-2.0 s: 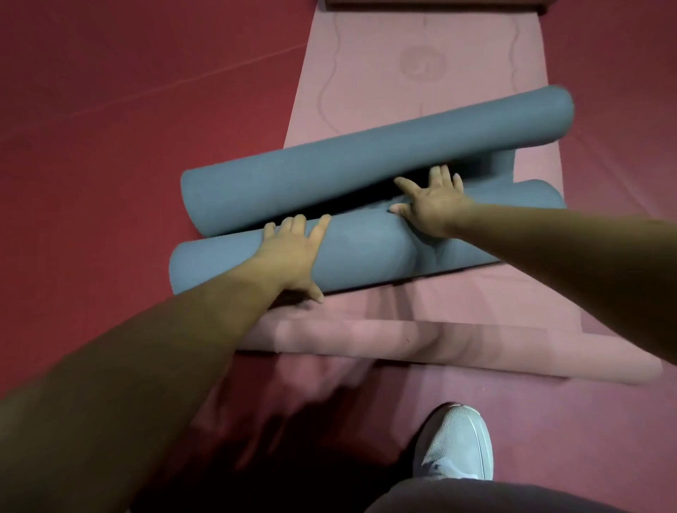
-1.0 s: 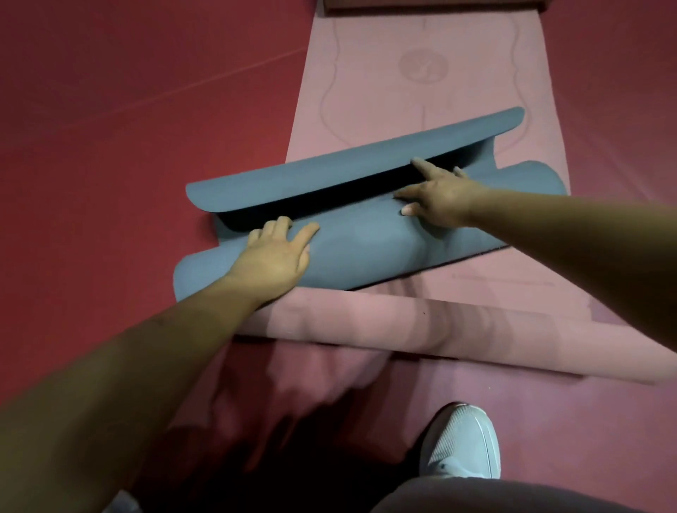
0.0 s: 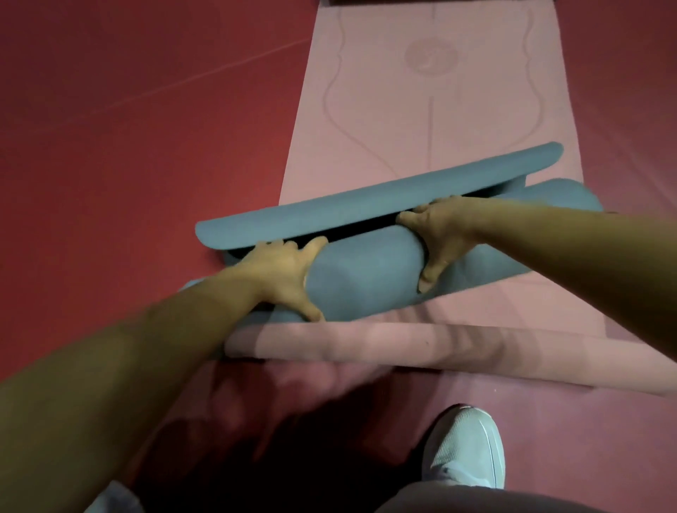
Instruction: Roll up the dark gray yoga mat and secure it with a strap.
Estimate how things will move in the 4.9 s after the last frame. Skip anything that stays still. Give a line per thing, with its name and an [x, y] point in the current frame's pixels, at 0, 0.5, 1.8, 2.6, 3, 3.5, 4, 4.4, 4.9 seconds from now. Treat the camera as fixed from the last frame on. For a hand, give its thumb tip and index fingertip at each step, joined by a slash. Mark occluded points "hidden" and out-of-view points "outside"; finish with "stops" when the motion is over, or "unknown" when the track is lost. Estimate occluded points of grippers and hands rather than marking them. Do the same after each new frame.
dark gray yoga mat: [381, 259] [379, 251] [387, 220] [380, 241] [384, 263] [392, 272] [348, 120] outside outside
left hand: [321, 323]/[323, 242] [316, 277]/[312, 233] [343, 205]/[310, 183] [362, 296]/[351, 214] [391, 266]/[368, 249] [389, 281]/[370, 245] [314, 86]/[294, 95] unknown
right hand: [422, 295]/[401, 227] [405, 253]/[401, 197] [394, 251]/[388, 185] [406, 212]/[449, 217] [436, 226]/[447, 254] [440, 232]/[435, 273] [354, 55]/[427, 79] outside outside

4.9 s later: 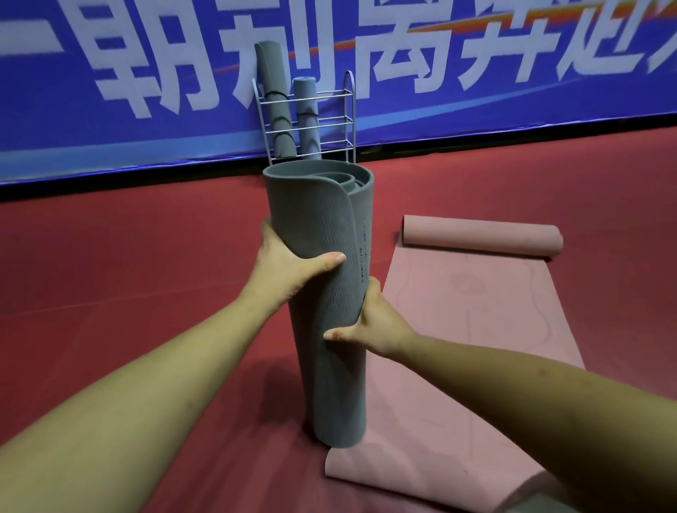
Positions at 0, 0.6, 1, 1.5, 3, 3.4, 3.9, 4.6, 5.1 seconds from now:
dark gray yoga mat: [330, 307] [338, 310] [333, 313] [334, 316] [630, 323] [663, 341] [665, 343] [563, 308] [486, 297]
black loop strap: [623, 432] [623, 432] [623, 432] [623, 432] [623, 432] [623, 432] [627, 455] outside [562, 179]
left hand: [339, 259]/[288, 216] [361, 265]/[304, 219] [361, 283]/[299, 236] [363, 290]/[304, 236] outside/[648, 241] outside outside [620, 285]/[550, 215] [516, 269]/[447, 216]
right hand: [321, 337]/[352, 286] [277, 152]/[297, 160] [266, 203]/[289, 186] [274, 203]/[298, 176] outside [630, 444]/[635, 428] [634, 466]/[627, 466] outside [509, 222]/[522, 190]

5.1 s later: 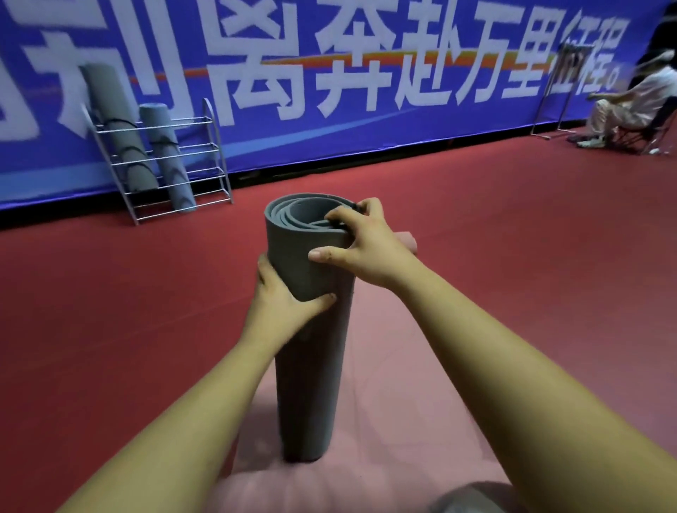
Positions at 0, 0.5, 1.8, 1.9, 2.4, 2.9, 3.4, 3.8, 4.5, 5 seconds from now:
dark gray yoga mat: [311, 328] [270, 337] [262, 353] [264, 352] [278, 358] [276, 350] [278, 347] [269, 348] [262, 348] [272, 343]
black loop strap: [355, 209] [303, 235] [274, 256] [274, 259] [297, 271] [294, 278] [277, 291] [264, 286] [227, 277] [268, 309]
left hand: [335, 295]/[273, 252] [253, 253]/[256, 244] [246, 290]/[234, 267] [251, 295]/[242, 271] [286, 324]/[268, 299] [277, 312]/[250, 289] [261, 297]/[234, 278] [255, 290]/[234, 273] [185, 239]/[188, 238] [229, 320]/[222, 314]
right hand: [311, 257]/[325, 223] [271, 253]/[276, 222] [292, 216]/[284, 197] [287, 220]/[273, 203] [282, 213]/[285, 207] [322, 233]/[328, 227] [320, 247]/[314, 236] [265, 296]/[271, 247] [260, 289]/[270, 250] [280, 285]/[289, 243]

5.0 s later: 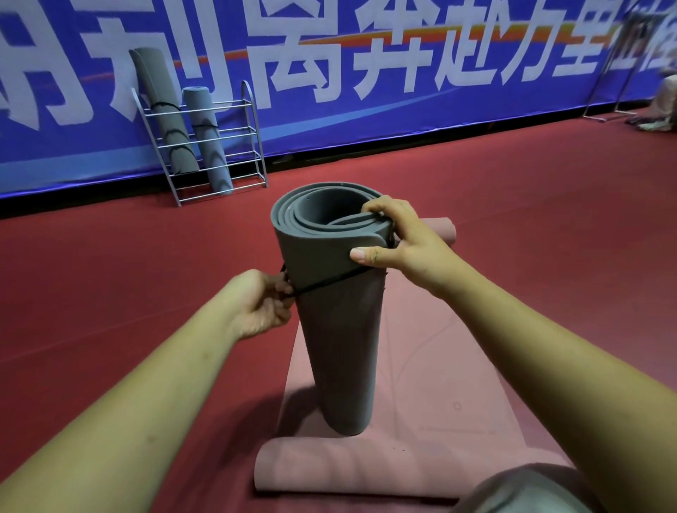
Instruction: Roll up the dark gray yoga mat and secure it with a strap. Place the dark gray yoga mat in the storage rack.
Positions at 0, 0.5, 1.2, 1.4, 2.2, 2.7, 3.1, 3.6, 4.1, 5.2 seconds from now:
dark gray yoga mat: [338, 312] [345, 308] [344, 305] [344, 303] [344, 299] [349, 300] [322, 258] [223, 102] outside outside
black loop strap: [333, 279] [344, 268] [344, 264] [344, 275] [348, 339] [350, 338] [323, 267] [224, 121] outside outside
left hand: [288, 290]/[283, 284] [294, 261]/[293, 266] [295, 254]/[297, 264] [291, 266]/[297, 275] [304, 328]/[307, 333] [337, 333]/[328, 300] [314, 261]/[306, 248] [205, 92]/[206, 106] outside outside
right hand: [347, 254]/[357, 213] [400, 242]/[382, 216] [392, 246]/[388, 245] [386, 262]/[388, 269] [395, 325]/[390, 331] [361, 343]/[374, 296] [326, 259]/[332, 247] [235, 109]/[242, 103] outside outside

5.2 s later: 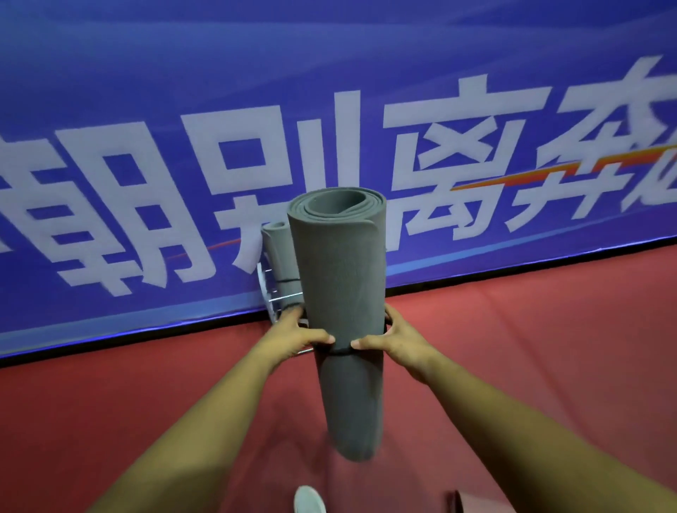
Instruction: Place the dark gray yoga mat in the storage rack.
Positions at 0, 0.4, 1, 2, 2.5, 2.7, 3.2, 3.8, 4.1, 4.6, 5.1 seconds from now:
dark gray yoga mat: [345, 326] [369, 250] [353, 232] [359, 231] [366, 234] [361, 243] [342, 265] [340, 272] [347, 289] [343, 302] [343, 291]
black loop strap: [343, 351] [362, 262] [354, 239] [355, 239] [357, 244] [353, 252] [346, 273] hidden hidden hidden hidden
left hand: [335, 341]/[326, 312] [354, 230]/[350, 216] [354, 202]/[347, 194] [346, 200]/[340, 183] [346, 202]/[340, 184] [343, 210]/[337, 198] [331, 236]/[328, 232] [321, 218]/[326, 232] [335, 245]/[334, 249] [333, 263]/[331, 268] [327, 245]/[327, 252]
right hand: [355, 348]/[364, 311] [363, 233]/[376, 219] [360, 205]/[365, 196] [357, 207]/[362, 196] [362, 213]/[364, 204] [361, 219]/[361, 207] [351, 238]/[348, 224] [347, 237]/[342, 228] [343, 236]/[345, 250] [342, 254]/[349, 258] [351, 239]/[355, 244]

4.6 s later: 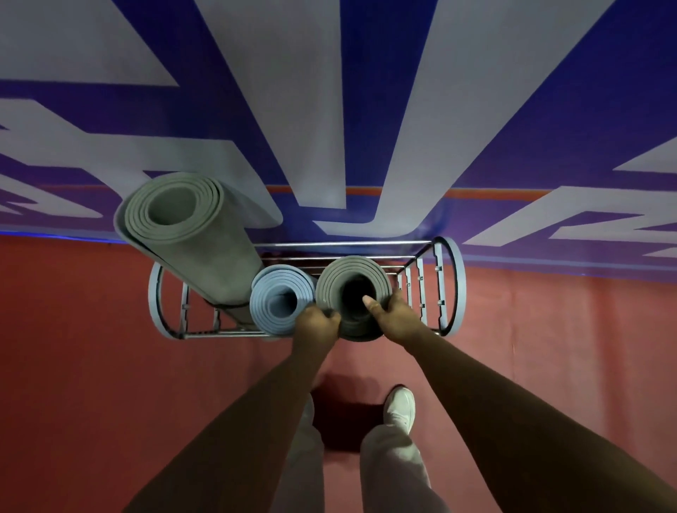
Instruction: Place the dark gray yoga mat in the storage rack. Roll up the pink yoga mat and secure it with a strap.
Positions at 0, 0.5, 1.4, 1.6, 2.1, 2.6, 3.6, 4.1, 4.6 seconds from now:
dark gray yoga mat: [354, 299] [357, 296] [365, 281] stops
left hand: [334, 314]/[327, 319] [320, 297]/[317, 313] [116, 345]/[136, 344] outside unknown
right hand: [362, 298]/[380, 292] [395, 299]/[401, 296] [388, 459]/[462, 369] outside unknown

